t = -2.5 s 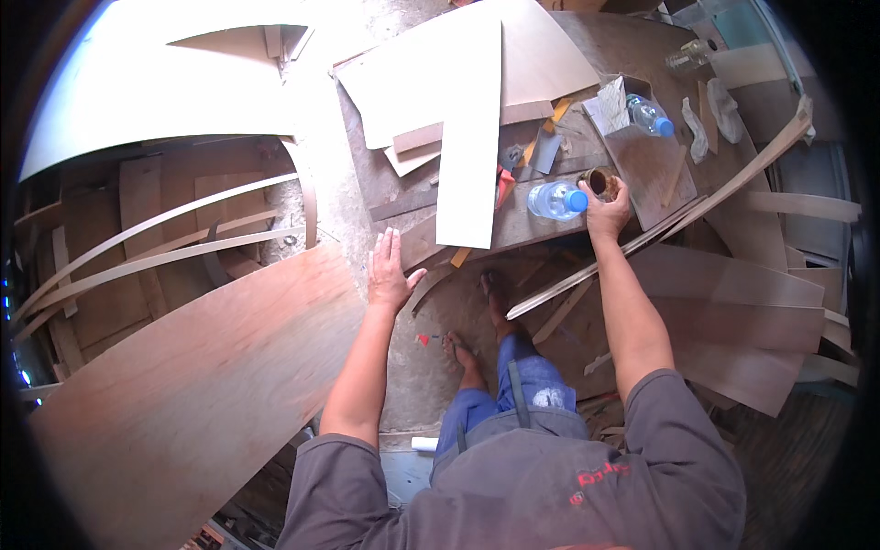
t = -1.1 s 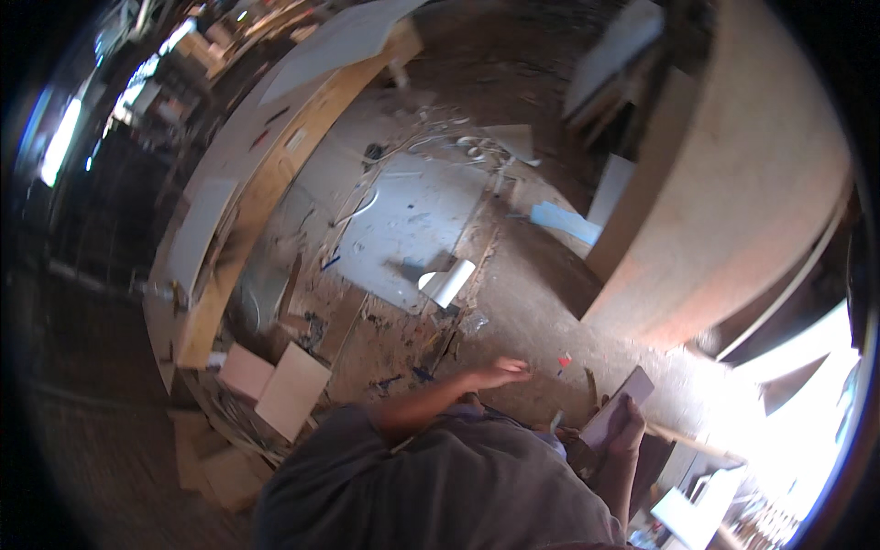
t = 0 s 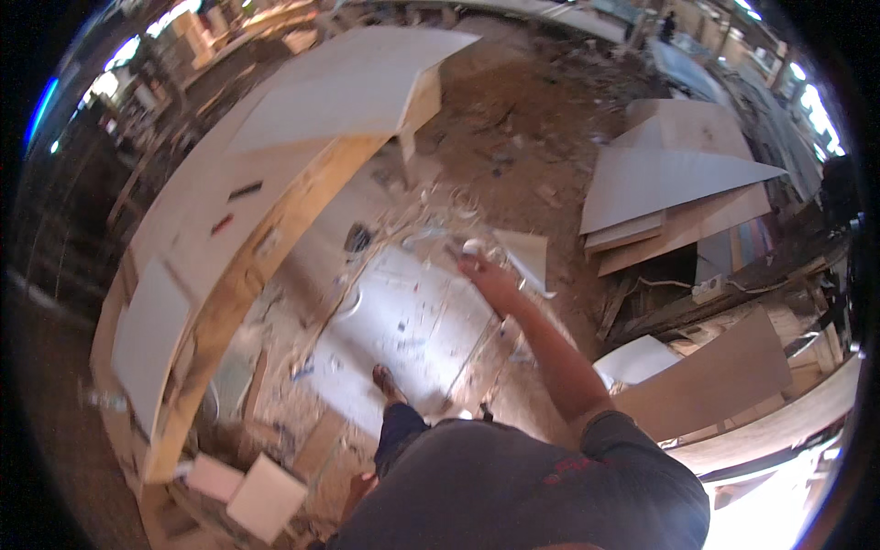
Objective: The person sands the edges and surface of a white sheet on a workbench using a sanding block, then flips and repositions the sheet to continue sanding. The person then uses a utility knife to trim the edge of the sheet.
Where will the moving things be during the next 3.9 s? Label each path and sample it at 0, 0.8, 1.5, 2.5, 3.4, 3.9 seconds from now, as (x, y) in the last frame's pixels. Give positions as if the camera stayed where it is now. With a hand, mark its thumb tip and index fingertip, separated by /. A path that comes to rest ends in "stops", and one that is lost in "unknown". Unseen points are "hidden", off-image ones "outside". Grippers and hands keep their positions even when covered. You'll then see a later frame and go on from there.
dark red sanding block: (465, 261) (434, 175) (418, 132) (421, 128) (424, 116) (426, 120)
left hand: (381, 468)/(376, 473) (336, 151)/(328, 146) (366, 124)/(355, 112) stops
right hand: (467, 269)/(473, 258) (492, 324)/(501, 326) (415, 124)/(431, 121) (417, 122)/(432, 118) (420, 109)/(433, 107) (421, 114)/(435, 112)

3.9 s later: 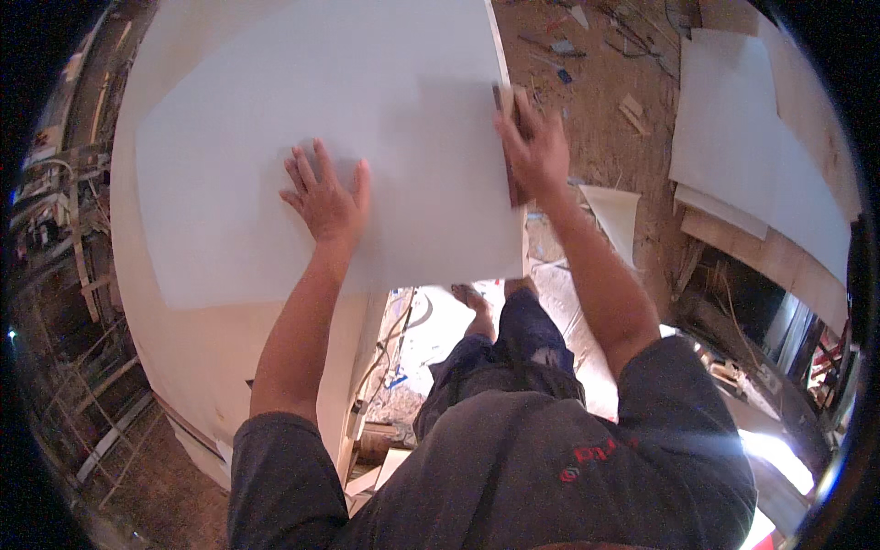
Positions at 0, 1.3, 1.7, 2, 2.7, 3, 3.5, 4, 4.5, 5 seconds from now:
dark red sanding block: (513, 144) (507, 111) (508, 96) (575, 242) (536, 17) (531, 179) (507, 8) (600, 233) (535, 230) (311, 301)
left hand: (361, 166)/(314, 143) (363, 195)/(316, 161) (364, 180)/(317, 147) (360, 173)/(316, 145) (359, 171)/(316, 144) (358, 178)/(314, 148) (373, 175)/(325, 147) (372, 166)/(326, 147) (452, 361)/(426, 343) (433, 388)/(419, 384)
right hand: (497, 131)/(522, 104) (485, 58)/(505, 44) (492, 67)/(513, 48) (560, 245)/(580, 210) (521, 26)/outside (534, 184)/(516, 160) (500, 15)/outside (603, 206)/(591, 203) (543, 213)/(526, 213) (353, 211)/(350, 171)

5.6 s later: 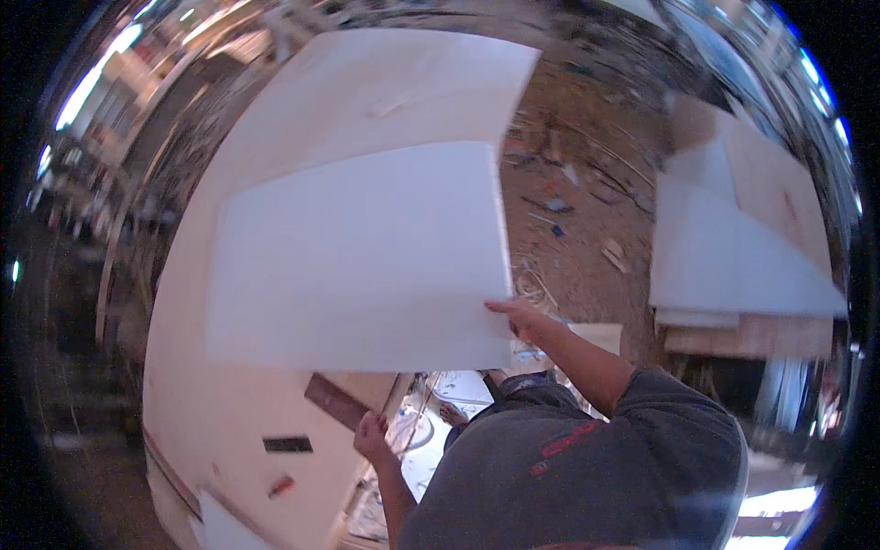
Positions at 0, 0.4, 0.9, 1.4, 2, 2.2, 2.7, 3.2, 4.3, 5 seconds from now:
rectangular white laminated panel: (364, 261) (423, 287) (442, 336) (512, 395) (634, 466) (650, 497) (667, 523) (710, 486) (702, 458) (721, 424)
left hand: (367, 415)/(373, 413) (276, 404)/(319, 374) (295, 407)/(309, 393) (374, 450)/(386, 418) (621, 456)/(624, 431) (652, 435)/(652, 420) (667, 418)/(658, 425) (610, 389)/(589, 388) (557, 419)/(541, 416) (578, 362)/(569, 365)
right hand: (485, 304)/(483, 306) (524, 357)/(529, 335) (564, 435)/(561, 420) (615, 470)/(597, 463) outside/(636, 545) outside outside (719, 504)/(723, 502) (744, 470)/(754, 466) (770, 343)/(769, 345)

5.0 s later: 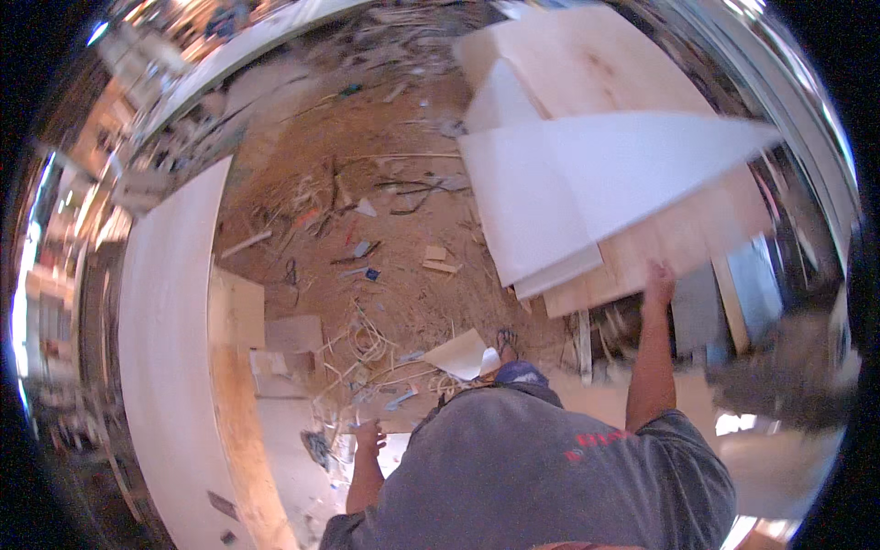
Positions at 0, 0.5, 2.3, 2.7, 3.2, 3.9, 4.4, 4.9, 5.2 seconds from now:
triangular white laminated sheet: (584, 179) (570, 185) (246, 211) (202, 258) (204, 348) (231, 320) (248, 336) (280, 366) (240, 349)
left hand: (377, 418)/(378, 420) (417, 423)/(409, 413) (245, 411)/(242, 407) (185, 411)/(181, 419) (121, 383)/(120, 392) (159, 302)/(153, 310) (171, 296)/(157, 300) (310, 370)/(321, 361) (282, 382)/(289, 379)
right hand: (650, 261)/(654, 261) (640, 201)/(647, 192) unknown

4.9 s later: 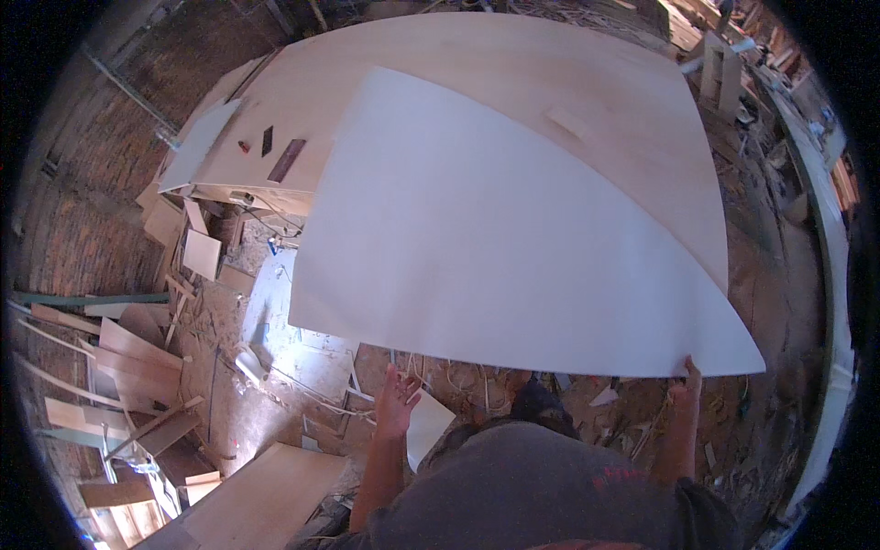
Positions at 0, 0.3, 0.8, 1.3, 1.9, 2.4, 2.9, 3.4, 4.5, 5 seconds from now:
triangular white laminated sheet: (474, 247) (486, 228) (489, 196) (463, 164) stops
small pale wooden block: (568, 121) (568, 121) (568, 121) (588, 110) (479, 189) (487, 106) (504, 54) (480, 171) (490, 157) (524, 64)
left hand: (389, 369)/(404, 374) (396, 318)/(404, 319) (397, 286)/(399, 286) (408, 276)/(412, 279) (422, 227)/(422, 237) (434, 166)/(419, 148) (428, 167)/(415, 149) (441, 158)/(424, 141) (429, 174)/(427, 152) (439, 164)/(427, 141)
right hand: (689, 356)/(684, 359) (687, 336)/(683, 339) (681, 201)/(689, 214) (595, 118)/(601, 105) (503, 203)/(493, 193) (499, 113)/(499, 105) (512, 58)/(507, 53) (496, 186)/(495, 179) (506, 170)/(507, 163) (535, 75)/(535, 71)

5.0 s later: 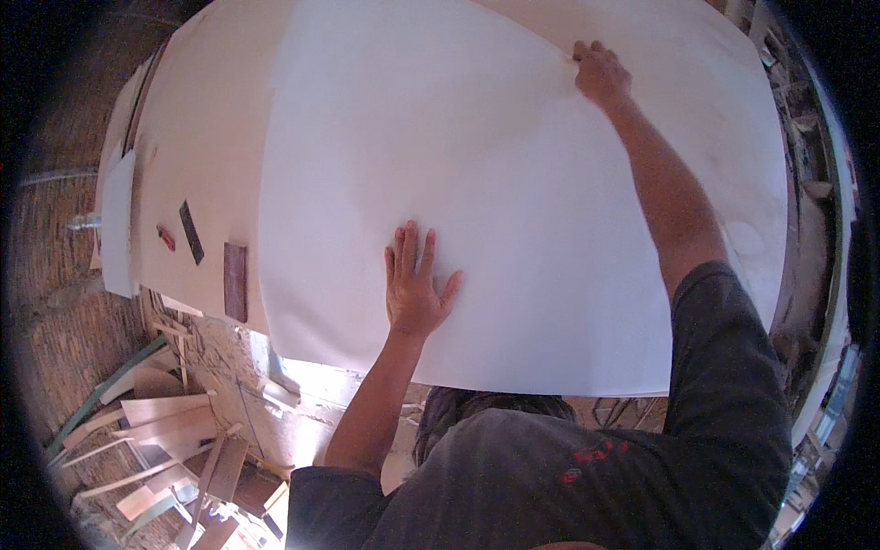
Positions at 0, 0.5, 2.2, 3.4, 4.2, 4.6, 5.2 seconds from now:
small pale wooden block: (577, 59) (576, 187) (596, 231) (604, 401) (648, 131) (641, 158) (635, 359)
right hand: (580, 65)/(577, 55) (586, 190)/(579, 183) (602, 242)/(600, 227) (606, 403)/(610, 393) (650, 138)/(650, 124) (645, 168)/(638, 157) (629, 375)/(635, 357)

